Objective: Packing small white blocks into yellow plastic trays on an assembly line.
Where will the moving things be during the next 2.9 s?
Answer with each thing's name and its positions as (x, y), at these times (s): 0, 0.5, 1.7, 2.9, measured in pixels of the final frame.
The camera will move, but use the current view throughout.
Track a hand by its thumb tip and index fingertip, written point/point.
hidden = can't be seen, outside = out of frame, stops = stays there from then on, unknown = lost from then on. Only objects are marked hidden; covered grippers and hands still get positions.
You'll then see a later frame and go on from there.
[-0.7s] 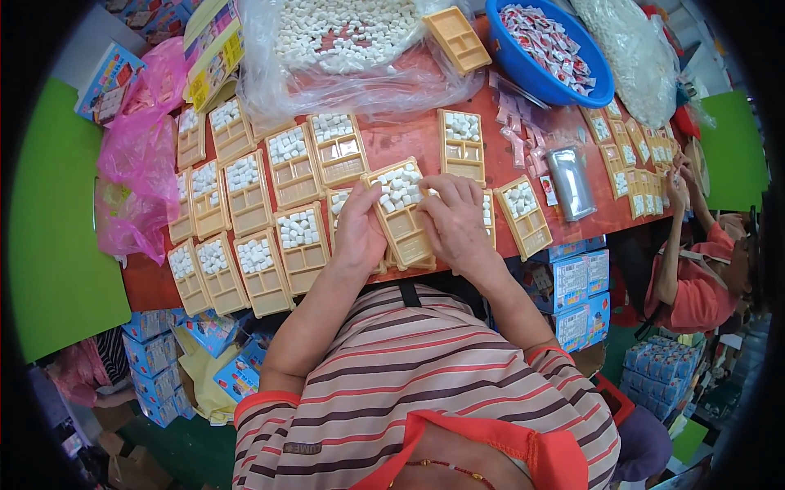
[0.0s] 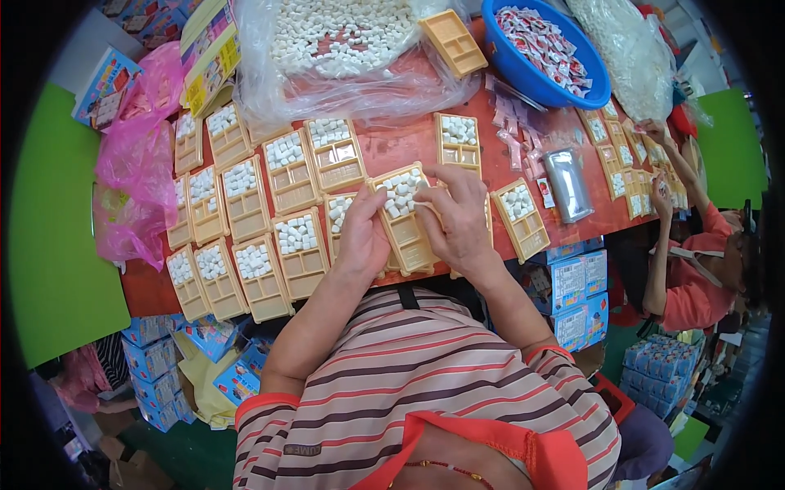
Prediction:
stack of yellow trays with white blocks: (408, 218) (407, 214) (414, 185) (398, 146)
left hand: (381, 189)/(390, 174) (379, 188)/(385, 171) (385, 154)/(391, 138) (376, 132)/(377, 118)
right hand: (425, 205)/(427, 198) (429, 216)/(433, 210) (427, 174)/(431, 139) (427, 188)/(423, 172)

